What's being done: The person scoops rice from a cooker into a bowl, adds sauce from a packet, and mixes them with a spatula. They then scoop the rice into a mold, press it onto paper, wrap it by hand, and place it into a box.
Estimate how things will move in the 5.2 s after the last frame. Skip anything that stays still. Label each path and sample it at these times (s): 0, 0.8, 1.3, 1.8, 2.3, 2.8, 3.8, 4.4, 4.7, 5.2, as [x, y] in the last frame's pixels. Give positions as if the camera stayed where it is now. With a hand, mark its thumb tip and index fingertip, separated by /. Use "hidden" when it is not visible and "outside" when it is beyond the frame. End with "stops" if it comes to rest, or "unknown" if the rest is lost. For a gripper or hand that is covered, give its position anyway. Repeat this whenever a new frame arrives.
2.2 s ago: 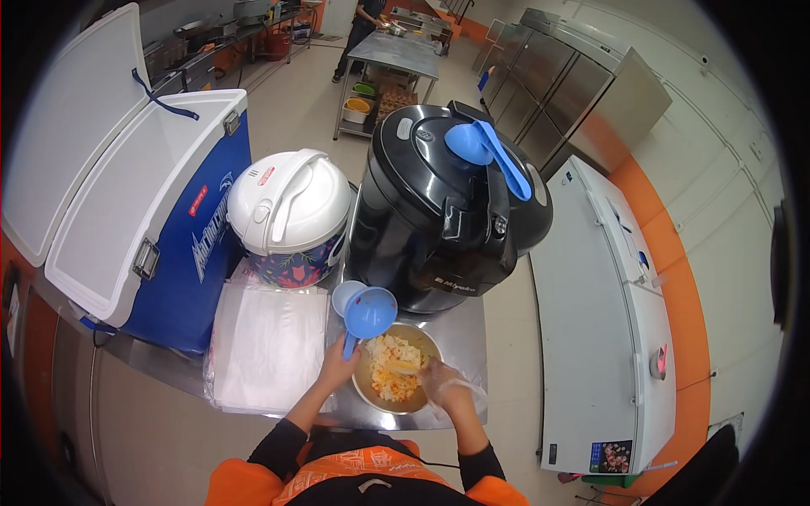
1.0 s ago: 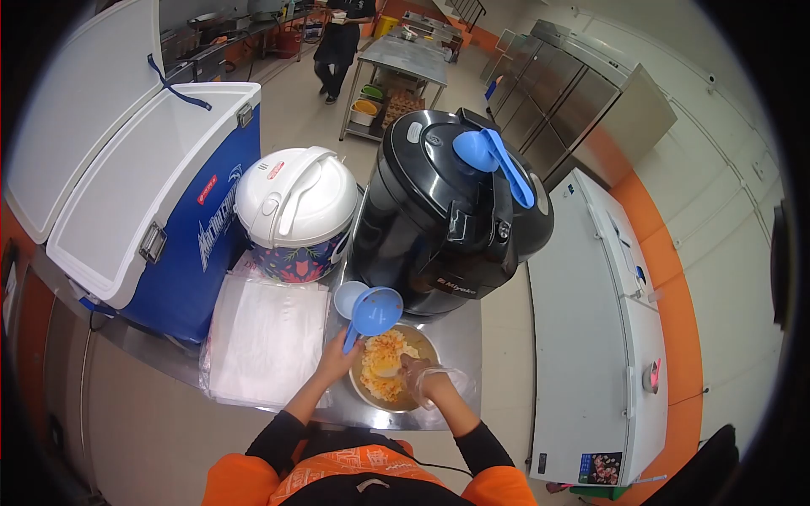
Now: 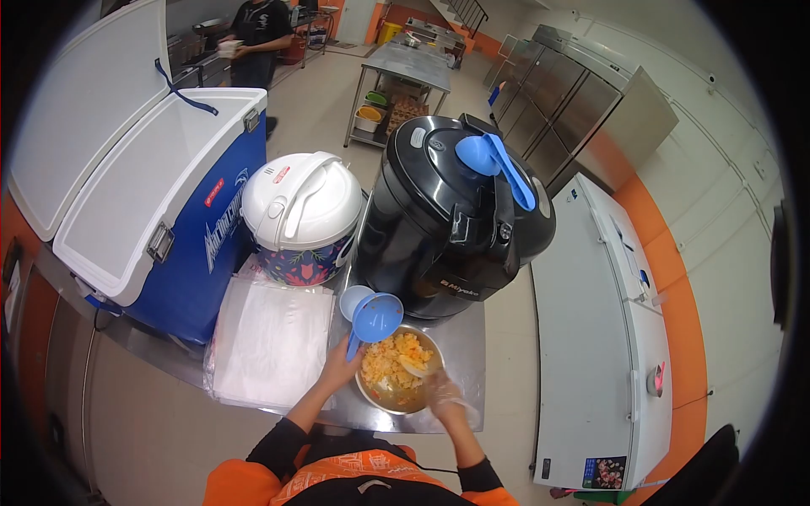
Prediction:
blue plastic scoop mold: [376, 319] [382, 319] [386, 319] [395, 324] [403, 326] [395, 365] [392, 364] [388, 368] [389, 367] [403, 367]
white rice spatula: [414, 366] [416, 381] [400, 364] [398, 379] [426, 364] [447, 374] [416, 406] [444, 362] [404, 373] [421, 383]
left hand: [362, 350]/[358, 342] [362, 348]/[357, 339] [367, 343]/[365, 333] [374, 346]/[371, 334] [378, 350]/[366, 347] [372, 380]/[361, 375] [382, 380]/[363, 388] [377, 378]/[358, 385] [379, 385]/[365, 393] [382, 385]/[361, 403]
right hand: [425, 380]/[426, 381] [431, 381]/[440, 375] [415, 371]/[424, 369] [411, 386]/[409, 384] [440, 379]/[434, 370] [453, 390]/[453, 383] [434, 426]/[435, 428] [453, 382]/[452, 378] [408, 402]/[407, 399] [417, 412]/[418, 408]

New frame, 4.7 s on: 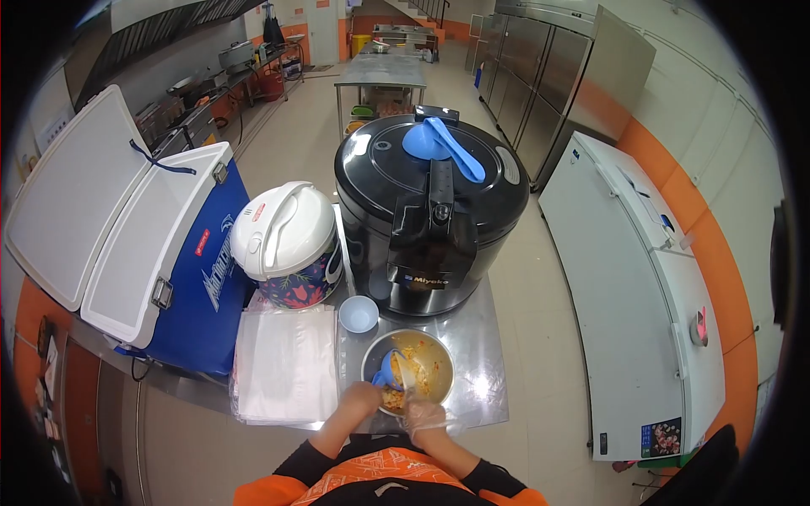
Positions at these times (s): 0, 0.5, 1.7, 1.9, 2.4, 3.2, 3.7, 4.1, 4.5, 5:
blue plastic scoop mold: [389, 369] [400, 368] [394, 346] [395, 346] [397, 345] [388, 335] [378, 344] [401, 359] [392, 357] [391, 358]
white rice spatula: [405, 373] [421, 381] [406, 388] [420, 407] [440, 372] [407, 365] [430, 362] [417, 362] [418, 368] [407, 364]
molded orange rice portion: hidden [405, 368] [399, 345] [400, 346] [402, 343] [392, 334] [384, 344] [406, 357] [393, 356] [394, 354]
left hand: [379, 388]/[370, 398] [381, 388]/[366, 408] [370, 370]/[363, 372] [371, 370]/[363, 371] [371, 367]/[363, 370] [361, 365]/[355, 371] [351, 373]/[344, 382] [383, 386]/[378, 401] [378, 391]/[380, 407] [370, 389]/[370, 403]
right hand: [412, 401]/[413, 398] [419, 410]/[422, 406] [424, 398]/[424, 395] [439, 412]/[441, 410] [454, 372]/[459, 375] [421, 365]/[428, 368] [449, 368]/[454, 370] [413, 394]/[419, 385] [440, 398]/[443, 382] [434, 388]/[435, 371]

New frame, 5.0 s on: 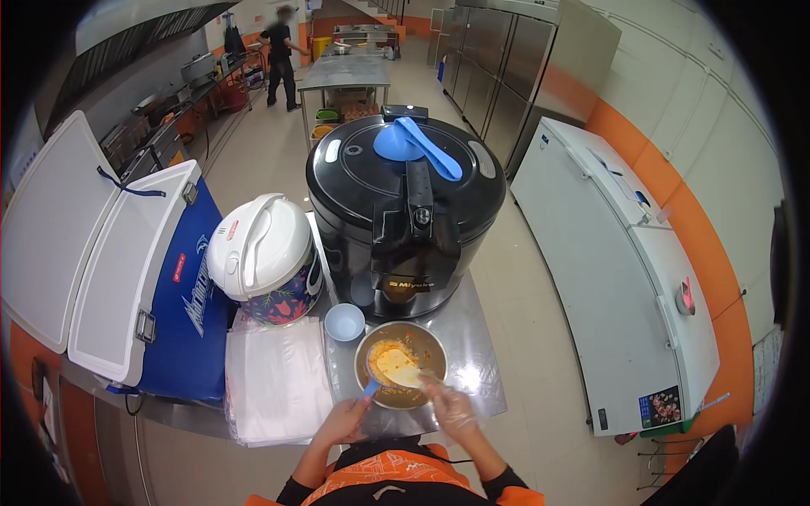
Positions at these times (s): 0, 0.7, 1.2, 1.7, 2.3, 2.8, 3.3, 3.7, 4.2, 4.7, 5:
blue plastic scoop mold: [383, 364] [375, 336] [389, 344] [384, 341] [389, 345] [376, 354] [382, 353] [403, 355] [401, 360] stops
white rice spatula: [401, 369] [400, 380] [397, 390] [420, 370] [413, 366] [416, 348] [433, 350] [430, 360] [411, 352] [407, 357] [416, 349]
molded orange rice portion: [386, 361] [377, 333] [392, 342] [386, 338] [393, 342] [379, 351] [388, 350] [407, 352] [403, 357] [401, 354] [395, 356]
left hand: [367, 398]/[368, 412] [357, 366]/[355, 374] [375, 379]/[370, 382] [371, 375]/[367, 378] [369, 378]/[364, 380] [354, 391]/[359, 395] [364, 387]/[362, 396] [386, 387]/[388, 399] [384, 394]/[388, 407] stops
right hand: [431, 391]/[429, 373] [418, 392]/[417, 381] [402, 413]/[398, 401] [434, 383]/[438, 382] [419, 364]/[423, 366] [424, 359]/[428, 360] [449, 363]/[456, 361] [440, 402]/[445, 385] [433, 384]/[427, 372] [430, 388]/[424, 377] [442, 376]/[435, 365]

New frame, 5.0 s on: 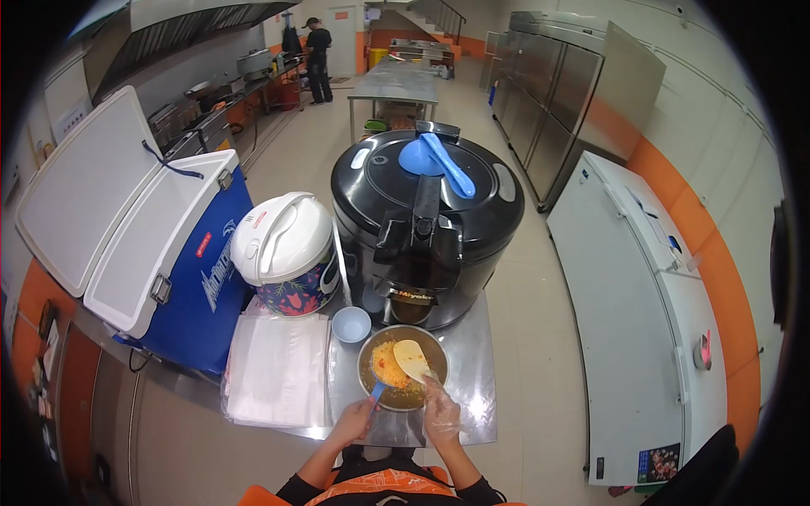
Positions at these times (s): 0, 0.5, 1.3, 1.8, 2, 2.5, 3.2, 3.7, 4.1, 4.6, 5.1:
blue plastic scoop mold: [390, 366] [368, 355] [305, 357] [280, 369] [277, 366] [404, 380] stops
molded orange rice portion: [391, 364] [367, 352] [288, 353] [263, 362] [253, 365] [263, 363] stops
left hand: [373, 397]/[378, 411] [349, 392]/[363, 408] [261, 418]/[265, 401] [260, 418]/[264, 406] [261, 417]/[262, 407] [259, 412]/[262, 408] [254, 401]/[256, 393] [250, 397]/[248, 394] [253, 404]/[251, 397] stops
right hand: [430, 392]/[426, 380] [433, 382]/[438, 380] [302, 343]/[297, 348] [260, 368]/[275, 348] [257, 359]/[274, 346] [390, 374]/[402, 374] [277, 403]/[282, 387] [283, 396]/[292, 398] [270, 406]/[281, 407] [265, 407]/[270, 408] [267, 404]/[272, 406]

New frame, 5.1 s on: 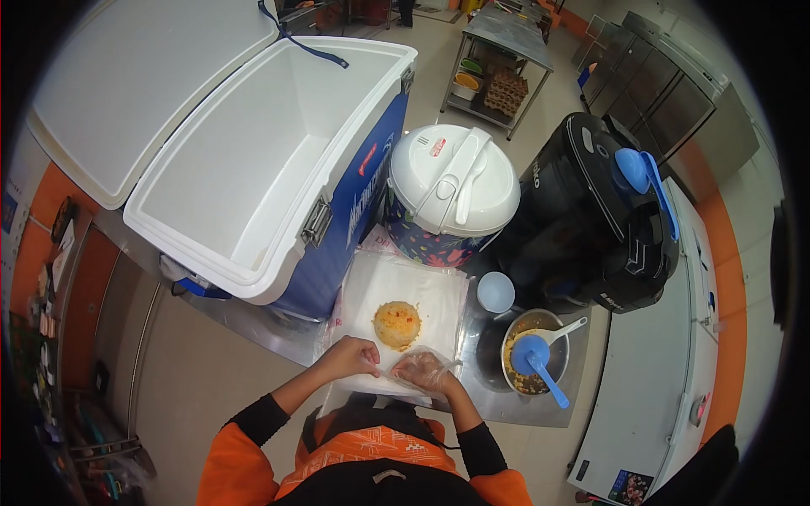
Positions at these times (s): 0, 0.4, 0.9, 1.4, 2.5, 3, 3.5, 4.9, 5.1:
white wrapping paper sheet: [399, 324] [400, 323] [402, 310] [402, 308] [412, 311] [402, 321] [400, 327] stops
left hand: [377, 376]/[374, 363] [385, 379]/[378, 368] [377, 324]/[375, 321] [376, 305]/[376, 287] [405, 287]/[410, 266] [398, 308]/[402, 304] [390, 327]/[395, 322] [362, 346]/[369, 327] [360, 343]/[369, 327]
right hand: [395, 373]/[395, 374] [394, 376]/[396, 375] [432, 334]/[437, 337] [437, 311]/[443, 305] [391, 340]/[394, 311] [396, 337]/[394, 312] [422, 338]/[423, 332] [429, 356]/[421, 335] [429, 349]/[422, 337]

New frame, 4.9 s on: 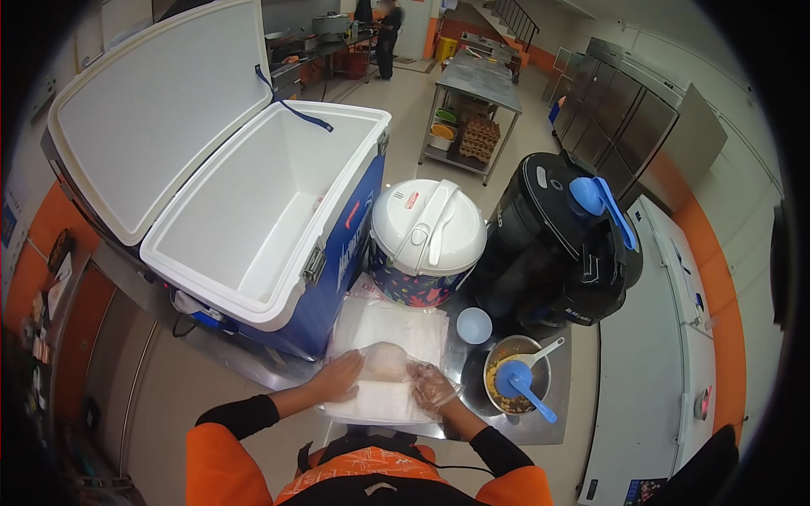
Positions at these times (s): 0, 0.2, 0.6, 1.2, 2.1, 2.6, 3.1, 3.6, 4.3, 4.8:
molded orange rice portion: [383, 362] [384, 363] [385, 360] [389, 360] [184, 462] [80, 422] [45, 365] [33, 373] [31, 369] [34, 364]
white wrapping paper sheet: [383, 362] [384, 363] [385, 360] [389, 360] [182, 463] [79, 422] [44, 365] [33, 372] [31, 369] [34, 364]
left hand: [354, 379]/[360, 362] [353, 378]/[360, 362] [358, 366]/[360, 359] [368, 358]/[367, 349] [169, 482]/[166, 457] [75, 434]/[74, 425] [42, 375]/[43, 374] [34, 376]/[36, 377] unknown
right hand: [416, 386]/[408, 367] [417, 380]/[409, 369] [414, 368]/[414, 364] [406, 360]/[407, 351] [182, 444]/[175, 430] [76, 405]/[81, 408] [39, 358]/[44, 360] unknown

